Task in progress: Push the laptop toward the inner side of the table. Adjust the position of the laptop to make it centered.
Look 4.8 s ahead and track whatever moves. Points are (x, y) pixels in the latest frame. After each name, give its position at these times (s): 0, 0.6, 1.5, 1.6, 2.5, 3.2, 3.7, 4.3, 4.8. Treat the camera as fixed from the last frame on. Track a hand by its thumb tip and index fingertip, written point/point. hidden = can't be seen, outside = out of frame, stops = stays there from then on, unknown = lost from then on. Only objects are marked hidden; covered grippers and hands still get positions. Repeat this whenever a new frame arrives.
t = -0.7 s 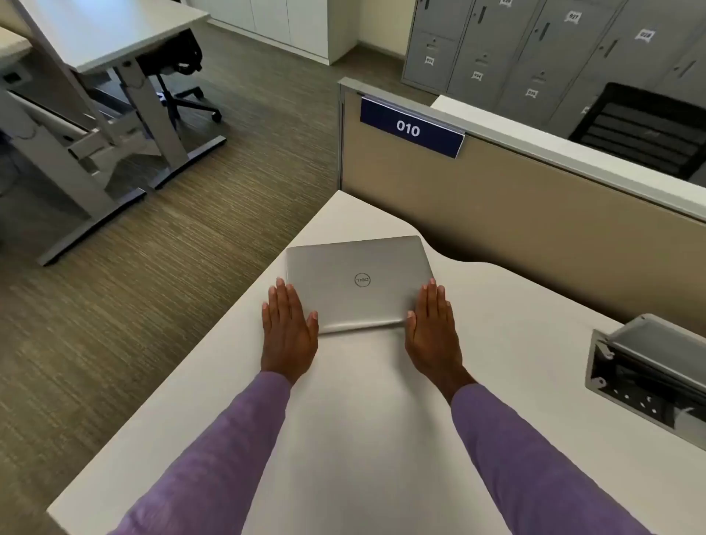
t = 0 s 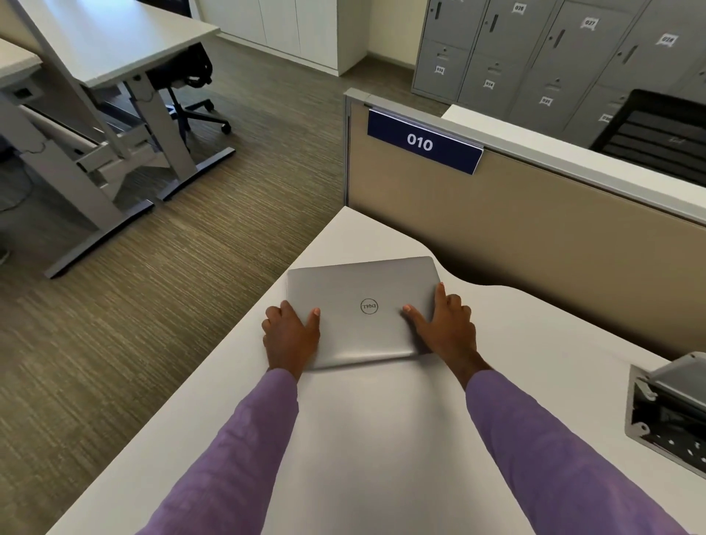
silver Dell laptop: (368, 309) (368, 308) (382, 345) (389, 360) outside outside outside outside outside
left hand: (316, 310)/(290, 313) (321, 313)/(294, 305) (329, 353)/(286, 316) (334, 368)/(288, 329) outside/(329, 506) outside outside outside outside
right hand: (407, 306)/(442, 288) (398, 309)/(434, 284) (420, 345)/(462, 311) (428, 363)/(472, 325) outside outside outside outside outside

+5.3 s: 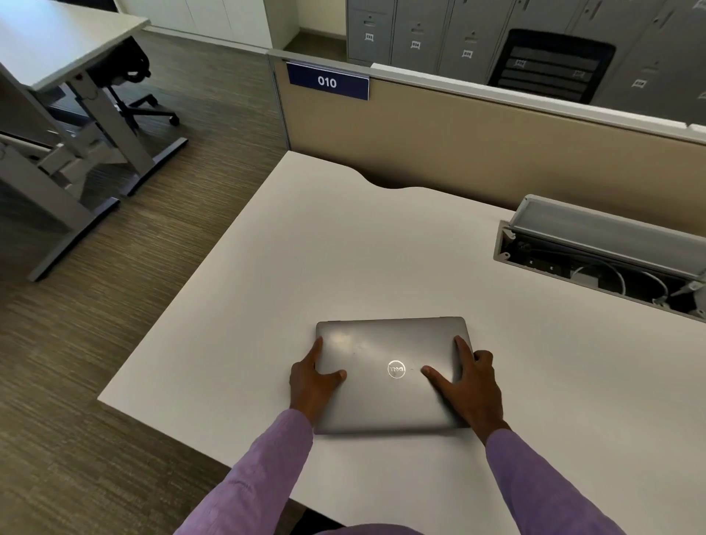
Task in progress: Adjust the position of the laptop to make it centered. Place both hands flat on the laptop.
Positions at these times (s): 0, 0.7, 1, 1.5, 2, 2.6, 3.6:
left hand: (345, 374)/(319, 340) (350, 369)/(327, 328) (357, 360)/(343, 317) (357, 356)/(347, 311) (354, 358)/(348, 314) (353, 361)/(348, 319) (381, 359)/(373, 321)
right hand: (425, 369)/(457, 342) (431, 372)/(470, 347) (439, 379)/(485, 363) (437, 385)/(484, 376) (438, 386)/(482, 378) (438, 389)/(481, 379) (432, 381)/(453, 362)

